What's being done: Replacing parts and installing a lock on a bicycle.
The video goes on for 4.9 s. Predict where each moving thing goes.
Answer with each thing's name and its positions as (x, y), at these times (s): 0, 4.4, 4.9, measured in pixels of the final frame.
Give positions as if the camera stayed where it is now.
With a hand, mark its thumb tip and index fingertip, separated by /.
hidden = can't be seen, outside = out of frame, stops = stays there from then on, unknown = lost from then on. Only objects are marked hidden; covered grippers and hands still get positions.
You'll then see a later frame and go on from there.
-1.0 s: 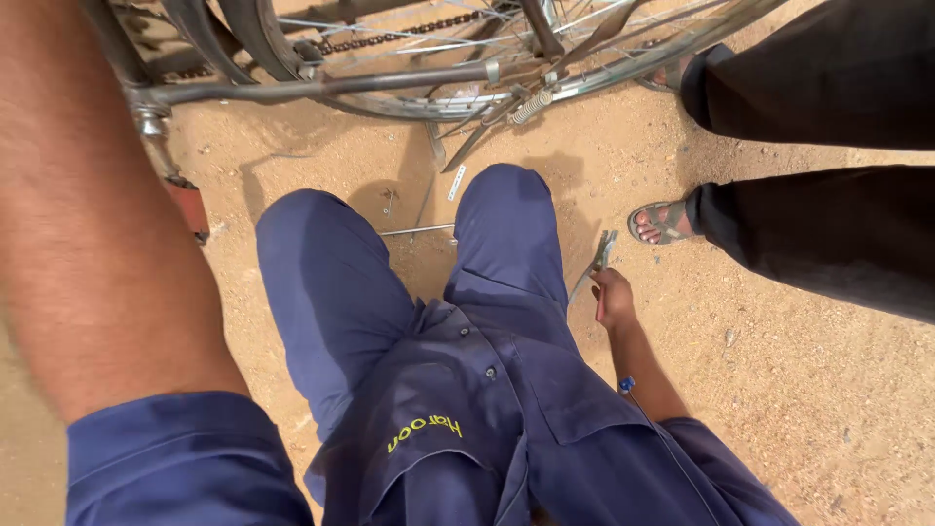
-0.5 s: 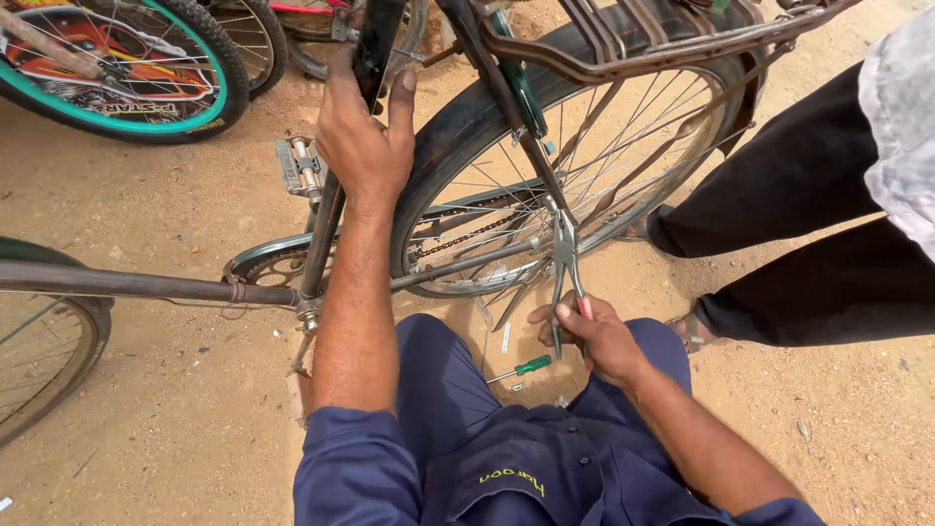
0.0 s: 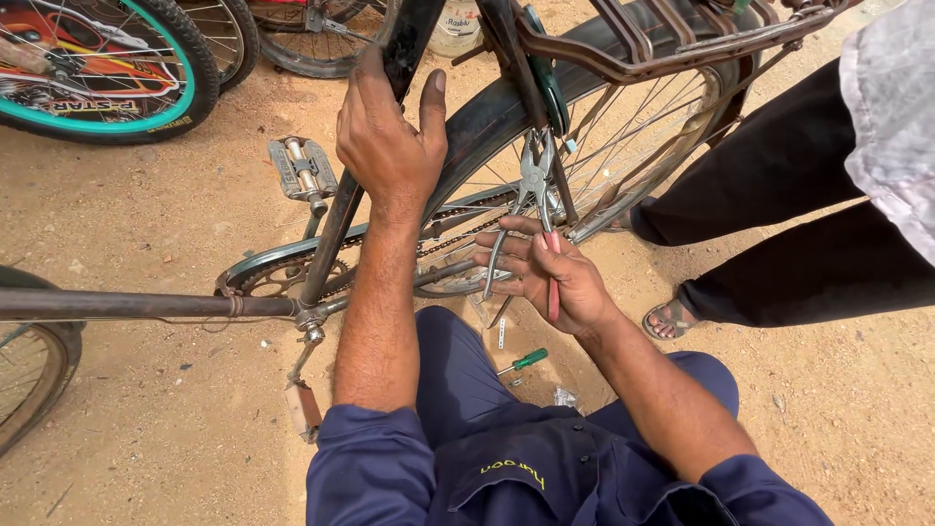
pliers with a red handle: (533, 207) (500, 411) (500, 411)

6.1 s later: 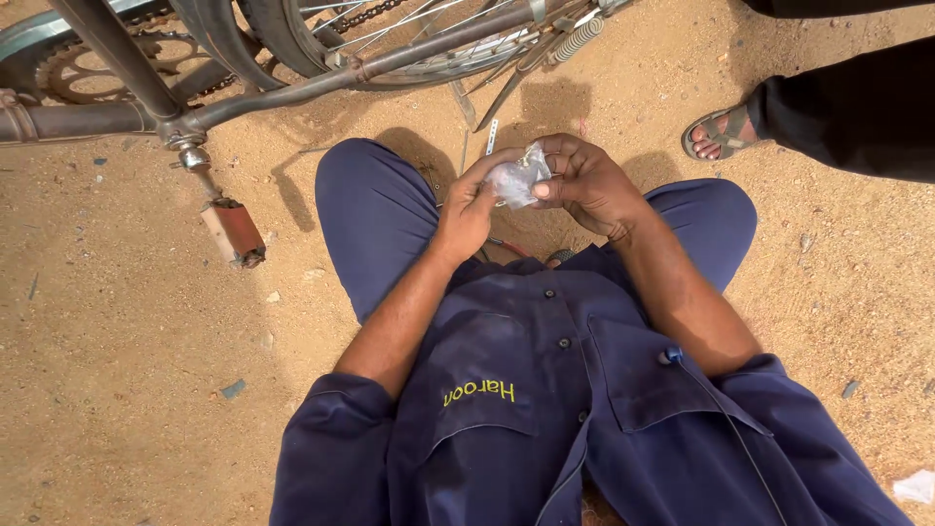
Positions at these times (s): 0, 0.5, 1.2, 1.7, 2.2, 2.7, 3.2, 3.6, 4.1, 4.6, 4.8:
small clear plastic bag: (517, 178) (514, 185) (532, 164) (523, 150) (539, 149) (554, 142) (575, 142) (587, 129) (514, 105) (525, 133) (528, 132)
small metal screws and fittings: hidden hidden hidden hidden hidden hidden (537, 166) (540, 181) (537, 158) (519, 176) (515, 171)
left hand: (506, 180)/(520, 155) (506, 173)/(511, 160) (518, 171)/(526, 160) (502, 153)/(509, 148) (515, 161)/(521, 157) (515, 156)/(519, 148) (518, 157)/(528, 153) (533, 158)/(540, 142) (526, 141)/(537, 134) (521, 139)/(535, 134) (518, 136)/(534, 135)
right hand: (538, 187)/(529, 153) (533, 194)/(540, 157) (547, 175)/(544, 167) (544, 182)/(552, 159) (576, 158)/(577, 170) (584, 153)/(578, 144) (585, 152)/(585, 145) (579, 154)/(581, 151) (551, 170)/(565, 154) (564, 175)/(585, 155) (572, 171)/(592, 157)

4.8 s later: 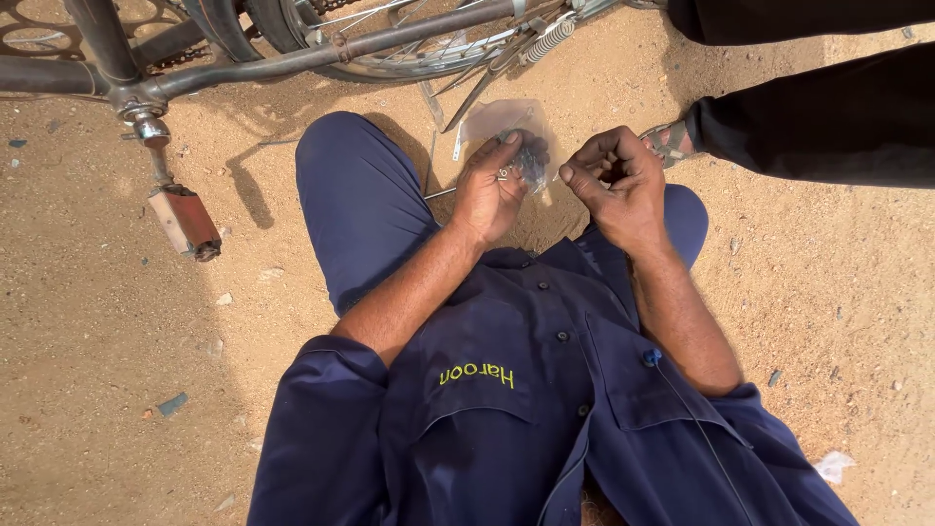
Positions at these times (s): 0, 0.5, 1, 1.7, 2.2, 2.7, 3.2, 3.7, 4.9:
small clear plastic bag: (510, 142) (520, 162) (490, 153) stops
small metal screws and fittings: (505, 172) hidden hidden hidden hidden hidden (500, 135) (483, 138) hidden
left hand: (510, 137)/(525, 138) (445, 121)/(475, 135) (67, 27)/outside unknown
right hand: (562, 173)/(582, 160) (529, 160)/(548, 105) (472, 154)/(473, 90) unknown

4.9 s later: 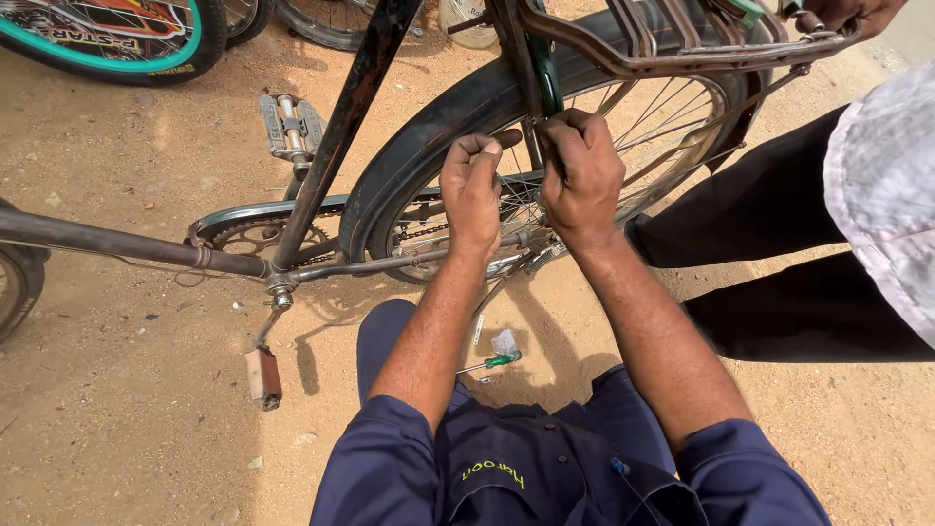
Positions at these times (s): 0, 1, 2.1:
left hand: (494, 149)/(493, 148) (508, 133)/(508, 130) (530, 128)/(514, 115)
right hand: (552, 136)/(548, 123) (517, 185)/(530, 156) (551, 171)/(561, 136)

